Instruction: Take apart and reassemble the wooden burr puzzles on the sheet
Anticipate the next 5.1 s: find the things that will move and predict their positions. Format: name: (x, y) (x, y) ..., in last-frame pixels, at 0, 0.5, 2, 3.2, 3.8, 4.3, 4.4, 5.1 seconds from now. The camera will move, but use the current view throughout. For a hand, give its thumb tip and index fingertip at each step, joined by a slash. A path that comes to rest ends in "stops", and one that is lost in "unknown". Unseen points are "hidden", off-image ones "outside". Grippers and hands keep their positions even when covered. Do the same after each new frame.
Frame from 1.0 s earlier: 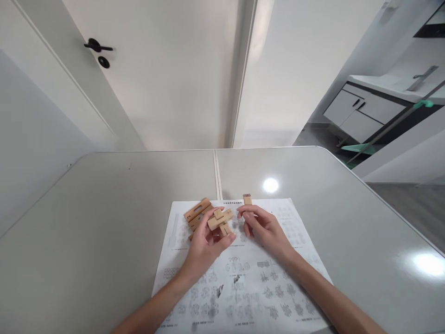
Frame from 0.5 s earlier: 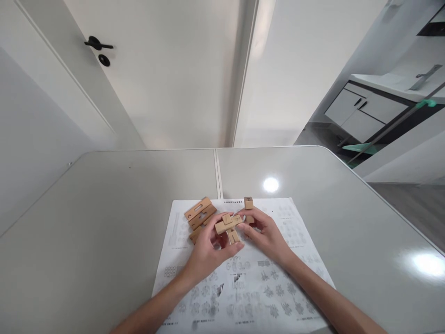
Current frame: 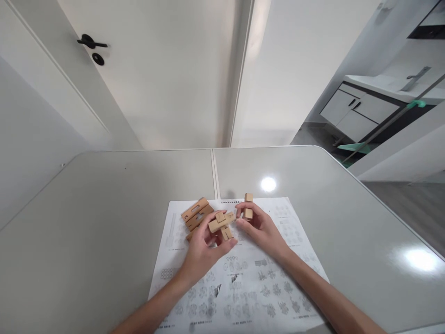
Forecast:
light wooden burr puzzle body: (222, 223) (218, 220) (219, 221) (222, 225) (224, 230) (227, 233) (229, 234) (268, 193)
light notched wooden block: (248, 206) (253, 199) (247, 208) (234, 224) (232, 231) (233, 239) (234, 240) hidden
flat brown notched wooden piece: (191, 236) (191, 236) (191, 236) (191, 236) (191, 236) (191, 236) (193, 234) (203, 228)
left hand: (236, 237)/(227, 215) (231, 231)/(221, 211) (232, 231)/(221, 212) (233, 241)/(228, 214) (236, 246)/(233, 217) (232, 243)/(233, 218) (230, 242)/(234, 219) (203, 228)/(193, 202)
right hand: (238, 218)/(235, 212) (246, 210)/(241, 207) (244, 213)/(242, 209) (239, 230)/(232, 224) (237, 233)/(230, 224) (238, 224)/(238, 232) (237, 225)/(237, 233) (273, 190)/(276, 194)

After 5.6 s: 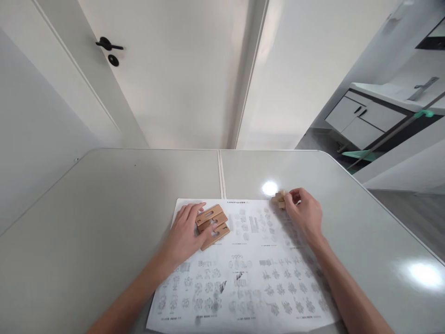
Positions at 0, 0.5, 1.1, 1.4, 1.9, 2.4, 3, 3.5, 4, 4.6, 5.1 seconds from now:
flat brown slotted wooden piece: (209, 214) (210, 218) (210, 210) (210, 206) (219, 214) (223, 213) (221, 212) (228, 218) stops
flat brown notched wooden piece: (216, 237) (221, 246) (224, 250) (230, 237) (234, 224) (233, 223) (232, 224) stops
left hand: (210, 223)/(206, 208) (210, 222)/(202, 228) (205, 211)/(208, 219) (204, 212)/(212, 212) (215, 227)/(223, 215) (215, 229)/(223, 210) (212, 227)/(221, 208) (216, 230)/(227, 212) (215, 228)/(225, 211) (214, 227)/(226, 212) (215, 227)/(214, 205)
right hand: (288, 194)/(288, 200) (247, 225)/(244, 222) (229, 254)/(230, 245) (234, 238)/(239, 241) (237, 226)/(236, 237) (236, 226)/(234, 237) (236, 230)/(234, 246) (234, 230)/(229, 244) stops

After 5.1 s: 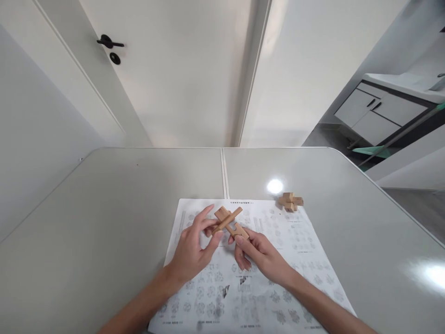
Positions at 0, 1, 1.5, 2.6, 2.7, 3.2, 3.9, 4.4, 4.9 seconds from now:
flat brown slotted wooden piece: (228, 220) (205, 212) (206, 213) (210, 218) (210, 218) (218, 229) (217, 241) (228, 248) (227, 249)
flat brown notched wooden piece: (220, 228) (220, 228) (225, 229) (229, 228) (230, 228) (243, 215) (236, 240) (220, 245) (217, 247)
flat brown notched wooden piece: (232, 226) (208, 227) (209, 228) (211, 234) (211, 234) (216, 246) (220, 259) (219, 264) (216, 265)
left hand: (218, 230)/(216, 207) (195, 205)/(199, 220) (197, 206)/(201, 221) (200, 208)/(203, 224) (200, 208)/(203, 224) (210, 217)/(213, 232) (219, 223)/(217, 239) (221, 226)/(224, 241) (220, 226)/(226, 237)
right hand: (237, 237)/(230, 249) (231, 243)/(220, 222) (237, 235)/(228, 227) (242, 232)/(235, 228) (242, 230)/(237, 228) (253, 216)/(247, 217) (243, 237)/(238, 237) (234, 246)/(230, 241) (234, 249)/(232, 246)

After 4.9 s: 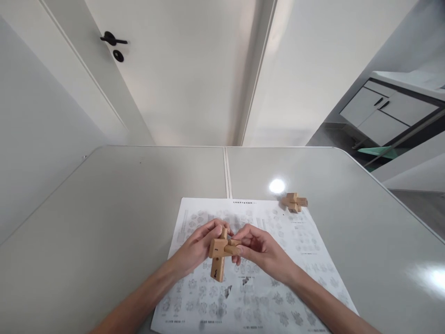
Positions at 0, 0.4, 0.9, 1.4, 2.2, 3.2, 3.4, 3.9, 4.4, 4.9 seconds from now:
flat brown slotted wooden piece: (229, 250) (230, 250) (231, 258) (228, 271) (232, 242) (272, 196) stops
flat brown notched wooden piece: (220, 248) (220, 248) (215, 253) (209, 264) (222, 232) (272, 188) stops
flat brown notched wooden piece: (218, 265) (218, 266) (220, 274) (217, 279) (228, 255) (276, 200) stops
left hand: (222, 225)/(229, 237) (224, 226)/(230, 236) (225, 231)/(231, 241) (227, 237)/(226, 250) (214, 218)/(232, 221) (205, 210)/(220, 209) (206, 209)/(219, 210) (208, 209)/(217, 211) stops
right hand: (237, 249)/(235, 246) (237, 250)/(235, 247) (234, 252)/(233, 250) (231, 263)/(234, 262) (242, 245)/(241, 260) (271, 201)/(270, 202) (262, 206)/(260, 212) (260, 208)/(263, 220) (260, 215)/(277, 229) (301, 198)/(318, 216)

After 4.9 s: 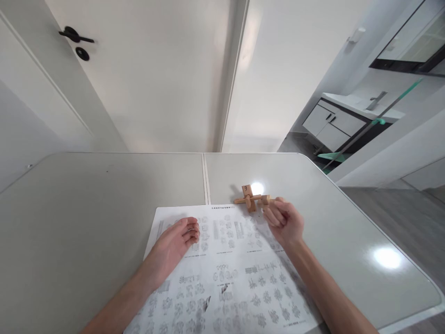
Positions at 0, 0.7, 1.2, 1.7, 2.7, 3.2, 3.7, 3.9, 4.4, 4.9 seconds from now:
light wooden burr puzzle body: (266, 201) (266, 201) (266, 201) (266, 201) (266, 201) (268, 203) (280, 193) (269, 201) (211, 245) (205, 249)
left hand: (188, 220)/(195, 223) (189, 220)/(196, 223) (189, 220)/(196, 223) (189, 220)/(195, 224) (190, 220)/(196, 224) (190, 220)/(196, 225) (189, 220)/(195, 225) (189, 220)/(197, 227) (219, 272)/(212, 226) (216, 259)/(212, 231)
right hand: (273, 202)/(288, 217) (288, 197)/(301, 208) (284, 198)/(297, 208) (282, 198)/(295, 208) (281, 194)/(288, 206) (273, 195)/(276, 201) (287, 192)/(283, 198) (278, 202)/(270, 204) (225, 245)/(223, 239) (218, 252)/(220, 253)

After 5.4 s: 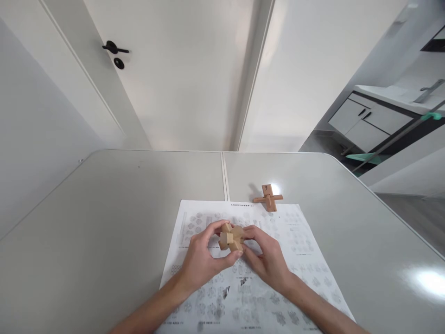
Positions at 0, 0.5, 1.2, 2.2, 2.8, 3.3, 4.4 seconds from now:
light wooden burr puzzle body: (230, 238) (227, 235) (230, 240) (238, 243) (236, 238) (229, 228) (236, 240)
light notched wooden block: hidden hidden hidden hidden (247, 239) (243, 227) (247, 245)
left hand: (238, 251)/(232, 224) (233, 247)/(228, 221) (235, 254)/(231, 223) (242, 263)/(237, 232) (235, 249)/(232, 241) (221, 233)/(221, 228) (232, 241)/(229, 243)
right hand: (243, 245)/(240, 245) (240, 245)/(235, 235) (241, 249)/(239, 245) (253, 247)/(234, 234) (251, 239)/(236, 227) (252, 226)/(243, 220) (235, 254)/(234, 225)

